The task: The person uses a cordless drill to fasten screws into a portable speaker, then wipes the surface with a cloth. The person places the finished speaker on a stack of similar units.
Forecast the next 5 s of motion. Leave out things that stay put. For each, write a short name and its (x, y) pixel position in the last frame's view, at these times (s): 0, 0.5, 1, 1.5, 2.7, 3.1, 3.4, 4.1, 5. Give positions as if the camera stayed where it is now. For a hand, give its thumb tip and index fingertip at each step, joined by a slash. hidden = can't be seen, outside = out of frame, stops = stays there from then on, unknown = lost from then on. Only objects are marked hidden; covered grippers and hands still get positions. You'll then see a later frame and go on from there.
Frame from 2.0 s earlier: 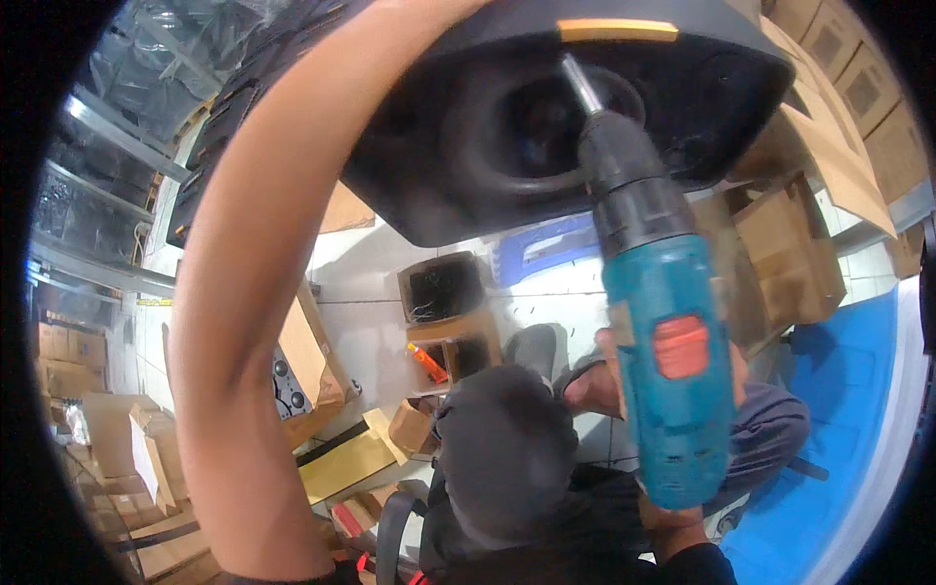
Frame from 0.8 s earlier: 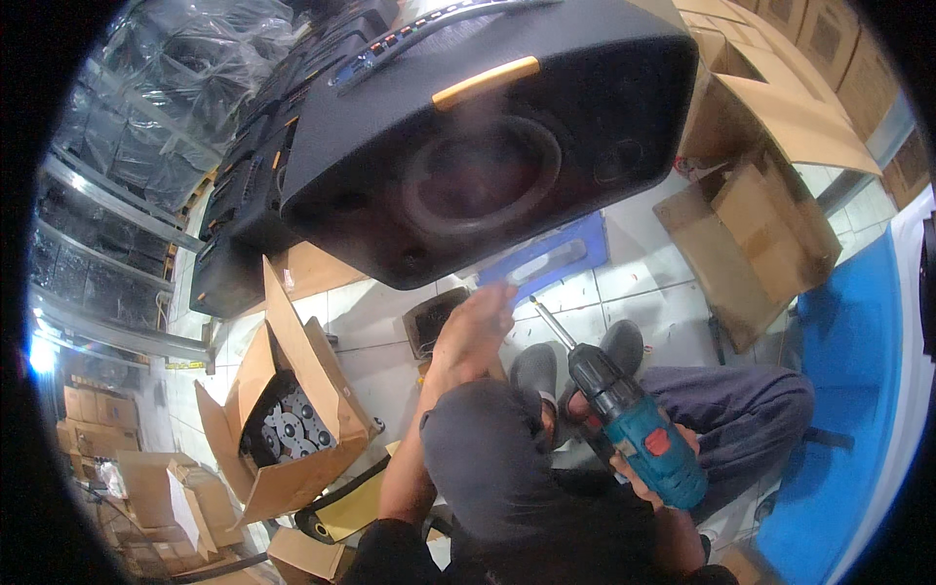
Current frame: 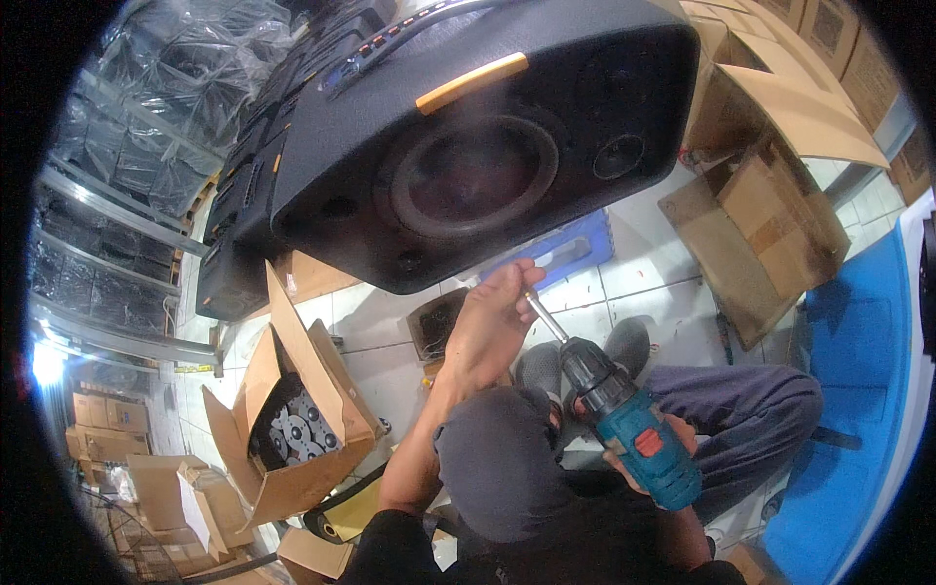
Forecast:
teal cordless drill: (632, 424) (629, 363) (623, 324) (624, 316) (646, 302) (647, 293) (645, 286) (667, 402) (649, 421)
left hand: (507, 264)/(531, 264) (523, 136)/(556, 138) (510, 118)/(540, 118) (526, 131)/(549, 157) outside/(436, 11) outside/(440, 9) outside/(440, 9) (542, 268)/(554, 270) (545, 270)/(552, 284)
right hand: (597, 458)/(630, 438) (594, 393)/(615, 363) (616, 342)/(626, 301) (588, 355)/(614, 330) (592, 349)/(625, 327) (598, 338)/(636, 311) (599, 327)/(636, 303) (622, 432)/(659, 405) (609, 454)/(643, 427)

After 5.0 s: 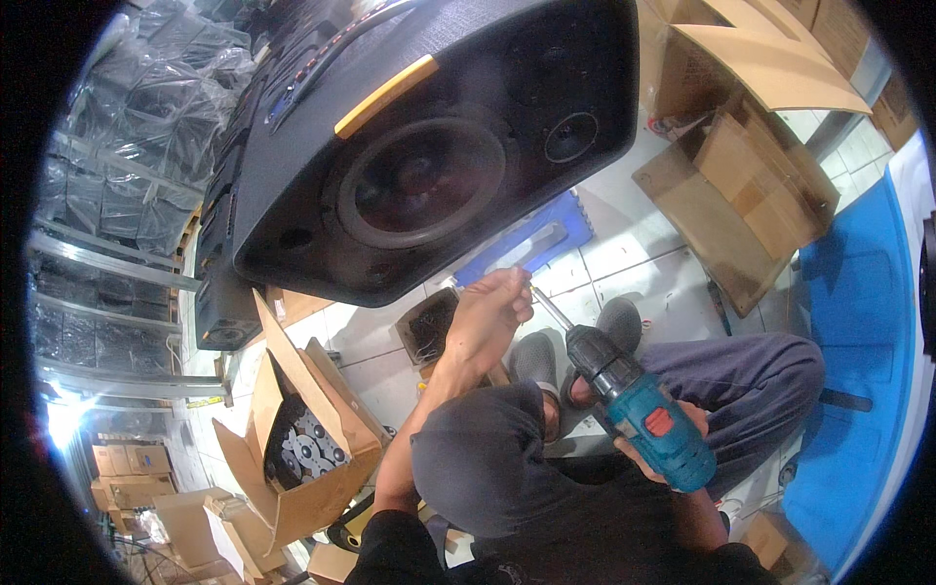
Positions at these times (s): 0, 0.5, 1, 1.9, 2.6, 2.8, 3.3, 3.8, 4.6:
teal cordless drill: (641, 407) (640, 410) (600, 341) (598, 312) (608, 306) (612, 303) (615, 296) (609, 286) (654, 374)
left hand: (512, 265)/(521, 278) (515, 278)/(518, 291) (503, 155)/(530, 158) (510, 177)/(538, 199) (392, 2)/(343, 34) outside/(348, 37) outside/(351, 37) outside/(353, 36) (434, 237)/(464, 267)
right hand: (604, 443)/(635, 414) (605, 449)/(634, 415) (577, 381)/(602, 324) (573, 365)/(599, 311) (595, 333)/(606, 298) (582, 349)/(603, 313) (578, 369)/(616, 289) (577, 372)/(612, 269) (612, 415)/(644, 382)

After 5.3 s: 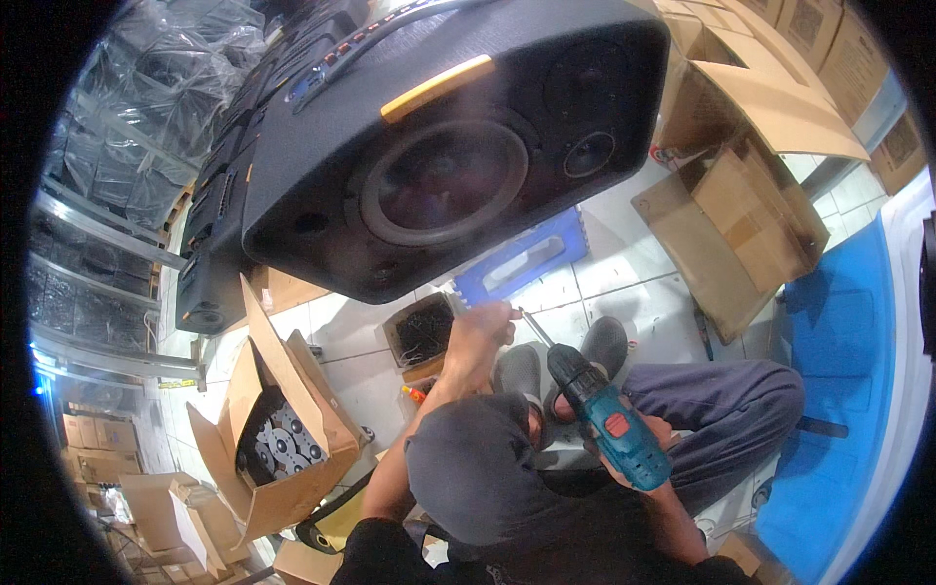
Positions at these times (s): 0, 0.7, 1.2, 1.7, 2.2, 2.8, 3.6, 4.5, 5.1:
teal cordless drill: (608, 415) (611, 416) (615, 411) (614, 412) (577, 360) (570, 348) (568, 344) (583, 334) (588, 328)
left hand: (505, 307)/(508, 309) (504, 295)/(513, 294) (507, 297)/(520, 302) (512, 292)/(522, 298) (510, 204)/(528, 203) (505, 196)/(521, 195) (499, 217)/(515, 230) outside/(365, 27) outside/(372, 25)
right hand: (588, 440)/(600, 433) (585, 447)/(604, 435) (584, 444)/(608, 429) (586, 449)/(606, 422) (599, 362)/(603, 331) (594, 349)/(597, 316) (590, 348)/(595, 312) (592, 341)/(600, 304) (597, 329)/(600, 304)

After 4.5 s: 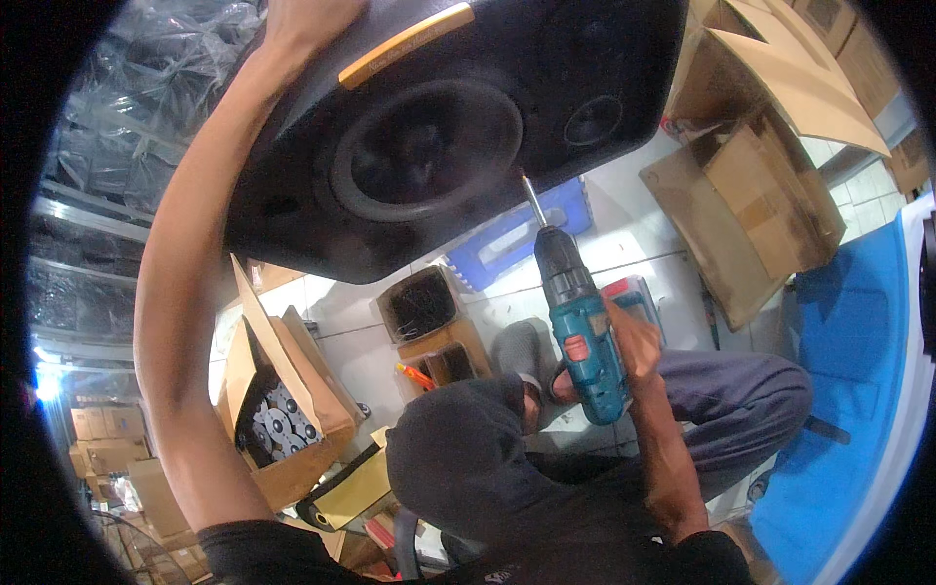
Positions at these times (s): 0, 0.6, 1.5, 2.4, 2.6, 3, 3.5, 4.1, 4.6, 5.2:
teal cordless drill: (582, 325) (587, 318) (594, 330) (626, 400) (615, 406) (620, 406) (615, 401) (594, 402) (522, 350) (509, 337)
left hand: outside outside outside (464, 315)/(475, 309) (478, 308)/(494, 314) (470, 289)/(493, 298) (471, 294)/(489, 302) (417, 245)/(455, 256) (332, 160)/(375, 148) (203, 235)/(255, 281)
right hand: (592, 332)/(601, 294) (597, 318)/(602, 293) (610, 341)/(619, 303) (601, 436)/(616, 418) (599, 433)/(613, 416) (609, 440)/(620, 421) (608, 434)/(622, 414) (568, 422)/(579, 380) (514, 373)/(521, 323) (487, 374)/(510, 311)

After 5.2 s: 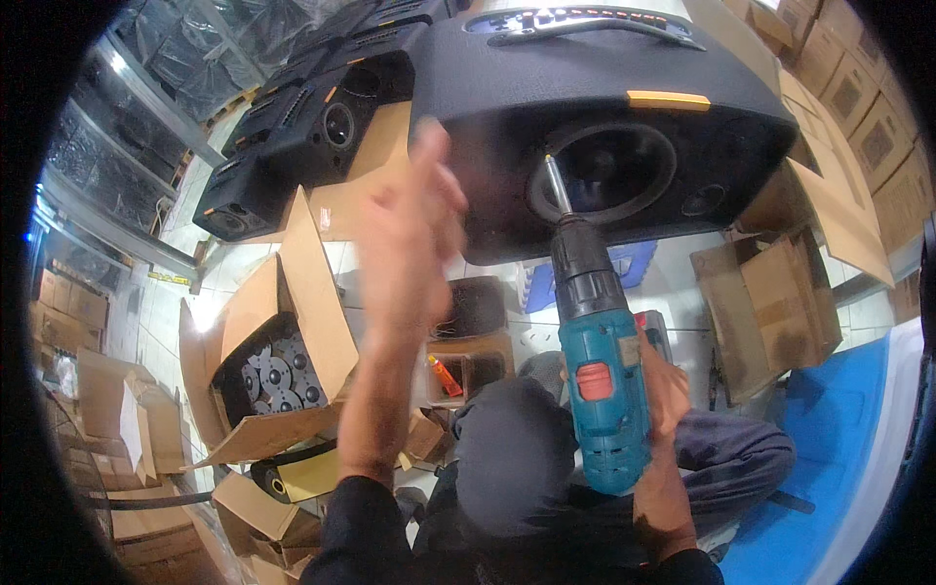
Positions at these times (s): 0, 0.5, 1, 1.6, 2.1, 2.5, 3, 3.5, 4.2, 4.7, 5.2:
teal cordless drill: (601, 348) (600, 345) (615, 346) (596, 334) (640, 433) (618, 443) (616, 444) (607, 449) (606, 454) (604, 452) (605, 421)
left hand: (427, 132)/(444, 208) (568, 29)/(524, 37) (564, 41)/(521, 40) (567, 41)/(524, 39) (401, 247)/(428, 264) (511, 364)/(515, 369) (529, 321)/(536, 321) (526, 312)/(536, 308) (530, 317)/(539, 321) (529, 315)/(541, 330) (528, 235)/(549, 245)
right hand: (573, 376)/(605, 327) (582, 367)/(610, 329) (593, 372)/(601, 341) (597, 352)/(620, 309) (603, 451)/(632, 437) (593, 462)/(622, 440) (600, 467)/(619, 435) (592, 468)/(608, 435) (587, 476)/(609, 450) (595, 472)/(609, 439) (594, 427)/(607, 387)

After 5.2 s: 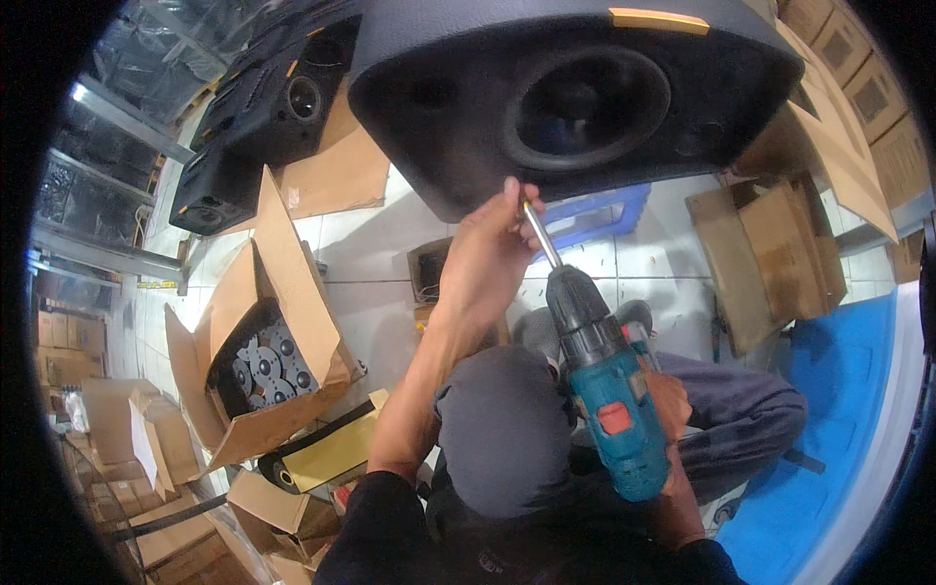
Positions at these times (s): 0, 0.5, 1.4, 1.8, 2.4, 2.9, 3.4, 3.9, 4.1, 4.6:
teal cordless drill: (607, 383) (571, 346) (575, 337) (583, 332) (608, 330) (605, 324) (572, 318) (575, 360) (588, 399) (613, 395)
left hand: (505, 185)/(530, 194) (481, 158)/(508, 158) (405, 171)/(411, 183) (447, 146)/(417, 155) (437, 152)/(418, 143) (442, 153)/(418, 142) (441, 153)/(418, 143) (418, 228)/(410, 214) (480, 303)/(486, 305) (505, 283)/(514, 285)
right hand: (596, 390)/(607, 347) (550, 362)/(581, 312) (554, 361)/(571, 326) (553, 358)/(564, 343) (567, 363)/(577, 360) (573, 351)/(580, 341) (541, 352)/(584, 293) (580, 372)/(598, 332) (578, 407)/(595, 376) (600, 422)/(597, 386)

